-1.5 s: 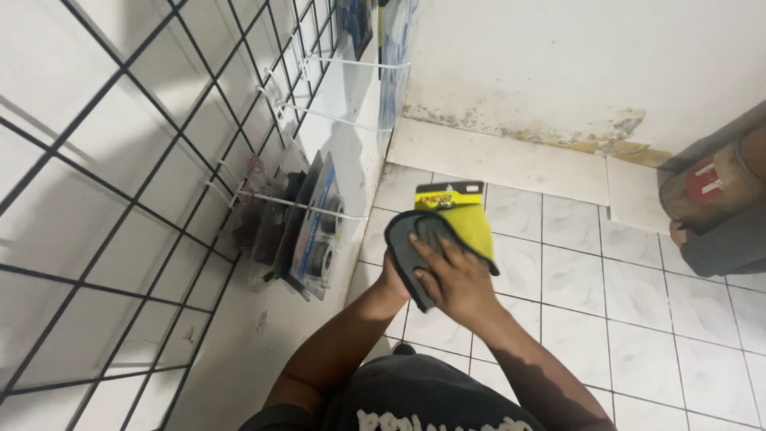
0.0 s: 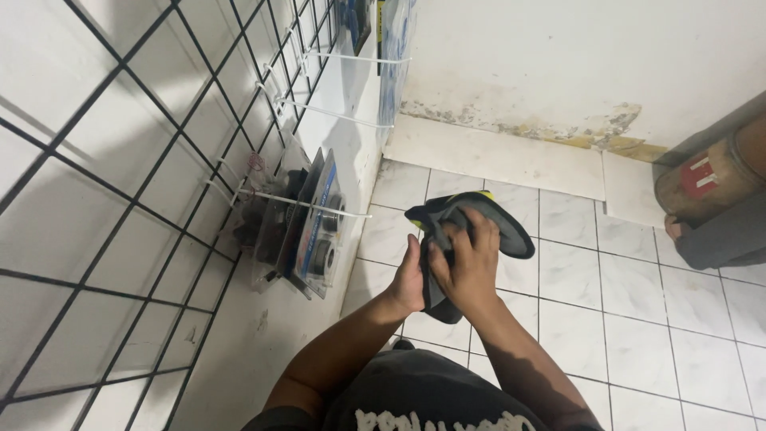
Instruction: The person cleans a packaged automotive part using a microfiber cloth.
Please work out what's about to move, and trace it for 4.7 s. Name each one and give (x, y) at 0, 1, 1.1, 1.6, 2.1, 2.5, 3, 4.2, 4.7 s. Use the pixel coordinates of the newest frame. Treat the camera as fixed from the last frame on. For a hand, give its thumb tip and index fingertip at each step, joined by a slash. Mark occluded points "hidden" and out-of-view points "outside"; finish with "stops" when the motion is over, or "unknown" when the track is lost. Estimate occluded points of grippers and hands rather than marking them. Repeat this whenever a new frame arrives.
gray and yellow microfiber cloth: (467, 239) (462, 233) (463, 238) (454, 248) (453, 241) (465, 236) (461, 235) stops
yellow and black brake pad package: (424, 225) hidden hidden (451, 210) (440, 222) (431, 231) (427, 237) hidden hidden
right hand: (433, 245)/(444, 227) (434, 238)/(443, 210) (438, 232)/(450, 215) (430, 266)/(428, 239) (423, 250)/(440, 218) (452, 229)/(467, 220) (445, 238)/(458, 224) (432, 264)/(439, 227) (444, 245)/(452, 226)

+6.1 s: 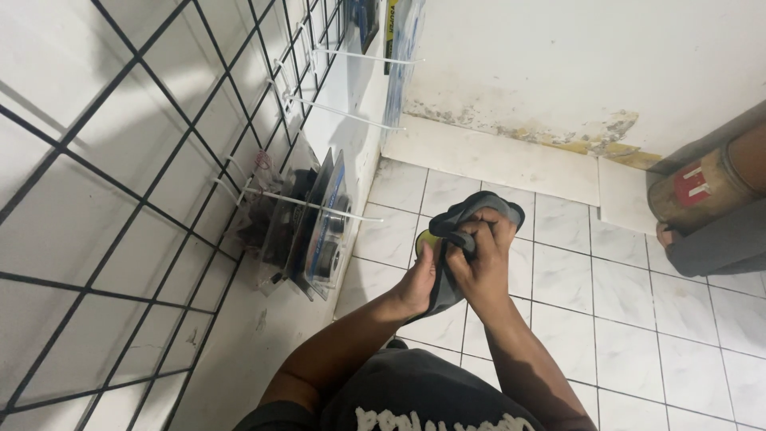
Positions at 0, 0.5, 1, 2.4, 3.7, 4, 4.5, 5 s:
gray and yellow microfiber cloth: (464, 239) (462, 235) (461, 242) (461, 250) (461, 255) (472, 248) (469, 249) (461, 256)
yellow and black brake pad package: hidden hidden (434, 253) hidden (443, 241) (443, 244) (447, 236) (435, 243)
left hand: (424, 242)/(463, 238) (405, 227)/(458, 230) (399, 222)/(457, 225) (412, 235)/(466, 238) (430, 248)/(463, 249) (418, 236)/(456, 238) (422, 230)/(465, 229) (421, 237)/(462, 236)
right hand: (455, 244)/(461, 232) (441, 262)/(449, 223) (451, 269)/(451, 224) (441, 280)/(455, 235) (466, 238)/(480, 227) (471, 252)/(480, 242) (454, 276)/(469, 251) (445, 281)/(474, 225)

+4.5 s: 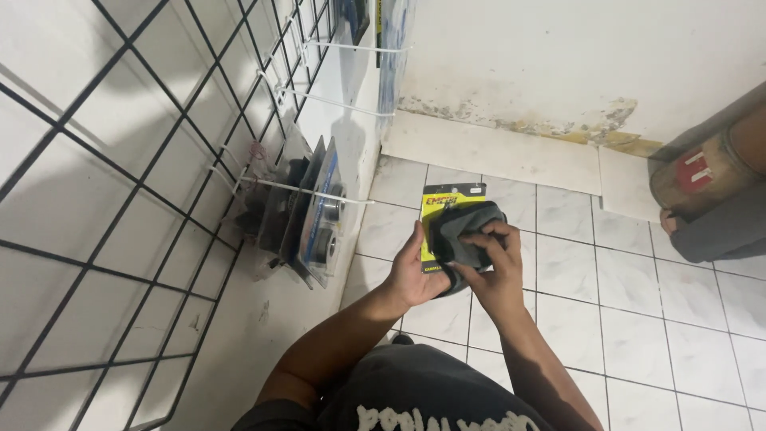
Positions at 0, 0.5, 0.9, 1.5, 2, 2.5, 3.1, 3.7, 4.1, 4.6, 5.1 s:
gray and yellow microfiber cloth: (466, 237) (458, 244) (453, 241) (465, 249) (482, 251) (480, 243) (473, 249) (478, 250) (482, 251) (478, 258) (476, 265)
yellow and black brake pad package: (443, 225) (432, 233) (427, 234) (438, 247) (450, 252) (442, 247) (442, 255) (443, 260) (442, 260) (444, 266) (444, 278)
left hand: (418, 220)/(461, 217) (417, 227)/(458, 224) (413, 225)/(451, 223) (415, 235)/(445, 237) (421, 241)/(451, 240) (416, 238)/(442, 234) (418, 246)/(442, 245) (417, 250)/(441, 245) (419, 250)/(442, 244) (427, 255)/(447, 245) (443, 280)/(453, 257)
right hand: (451, 264)/(465, 239) (442, 269)/(469, 212) (440, 272)/(456, 215) (473, 275)/(464, 244) (481, 247)/(500, 212) (479, 248)/(491, 231) (474, 233)/(470, 235) (472, 246)/(477, 244) (475, 234)/(471, 237) (463, 239)/(462, 234) (465, 257)/(460, 240)

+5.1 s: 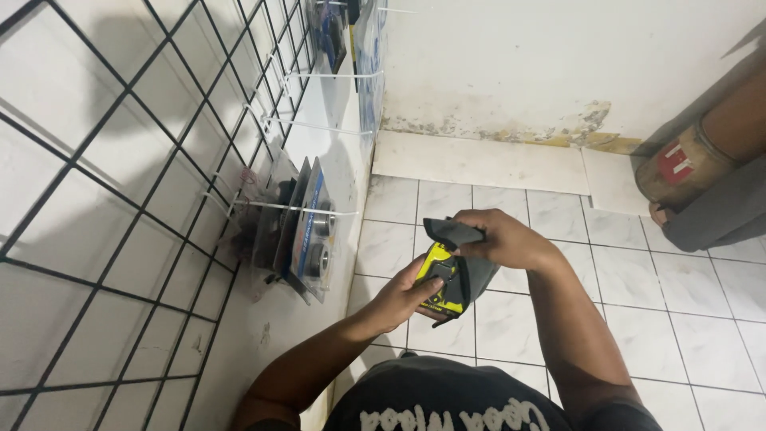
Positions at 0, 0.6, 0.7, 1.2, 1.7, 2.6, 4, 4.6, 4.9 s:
gray and yellow microfiber cloth: (469, 261) (464, 275) (462, 274) (465, 276) (458, 270) (475, 267) (479, 250) stops
yellow and black brake pad package: (442, 279) (437, 292) (436, 292) (436, 283) (433, 282) (434, 258) stops
left hand: (440, 280)/(448, 258) (442, 285)/(447, 262) (442, 287)/(447, 261) (441, 283)/(448, 257) (439, 283)/(446, 259) (423, 264)/(429, 241) (428, 269)/(435, 249) stops
right hand: (458, 255)/(452, 239) (437, 265)/(444, 244) (435, 264)/(445, 242) (441, 253)/(444, 240) (438, 235)/(443, 234) (469, 239)/(469, 235) (479, 228)/(476, 230) (476, 235)/(475, 230) (482, 232)/(479, 230)

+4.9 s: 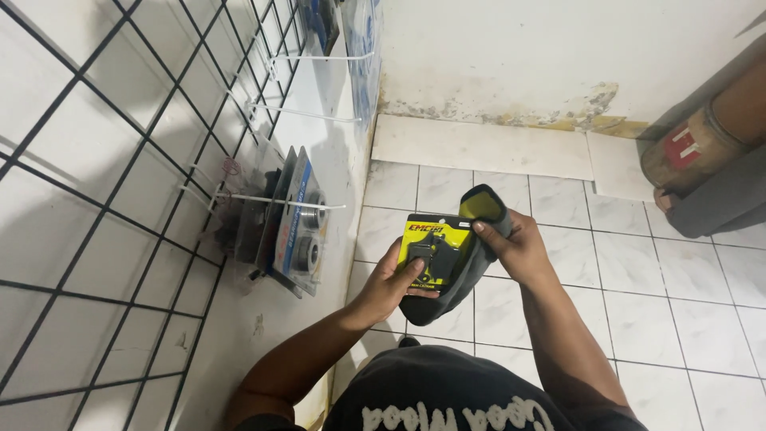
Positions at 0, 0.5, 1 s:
gray and yellow microfiber cloth: (476, 245) (463, 257) (463, 258)
right hand: (477, 225)/(474, 222) (451, 244)/(455, 228) (451, 244)/(451, 233)

